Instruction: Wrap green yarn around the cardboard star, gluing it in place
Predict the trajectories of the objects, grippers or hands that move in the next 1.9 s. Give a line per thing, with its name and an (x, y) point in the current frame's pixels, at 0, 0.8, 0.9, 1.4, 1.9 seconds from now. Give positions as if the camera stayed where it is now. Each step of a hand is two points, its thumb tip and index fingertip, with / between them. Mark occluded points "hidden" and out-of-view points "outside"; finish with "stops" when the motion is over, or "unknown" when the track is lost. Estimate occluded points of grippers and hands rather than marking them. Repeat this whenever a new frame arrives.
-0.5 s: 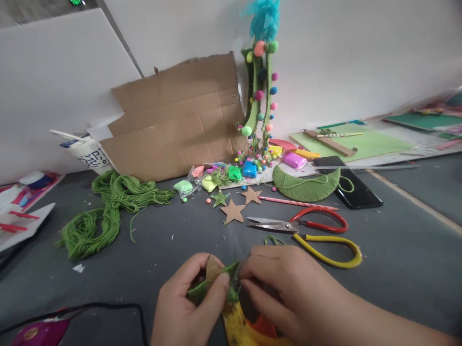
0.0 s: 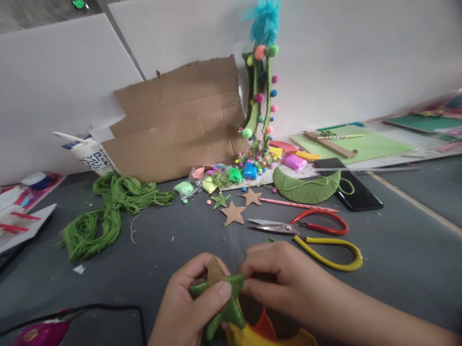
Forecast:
cardboard star wrapped in green yarn: (220, 293) (219, 284) (216, 279) (214, 286) (235, 314)
strand of green yarn: (243, 282) (240, 279) (239, 281) (239, 279) (246, 297)
left hand: (233, 280)/(226, 288) (229, 276)/(228, 291) (226, 270)/(224, 287) (228, 270)/(222, 280) (246, 318)/(235, 323)
right hand: (243, 286)/(246, 303) (248, 280)/(251, 293) (245, 279)/(244, 295) (245, 279)/(243, 300) (252, 294)/(255, 306)

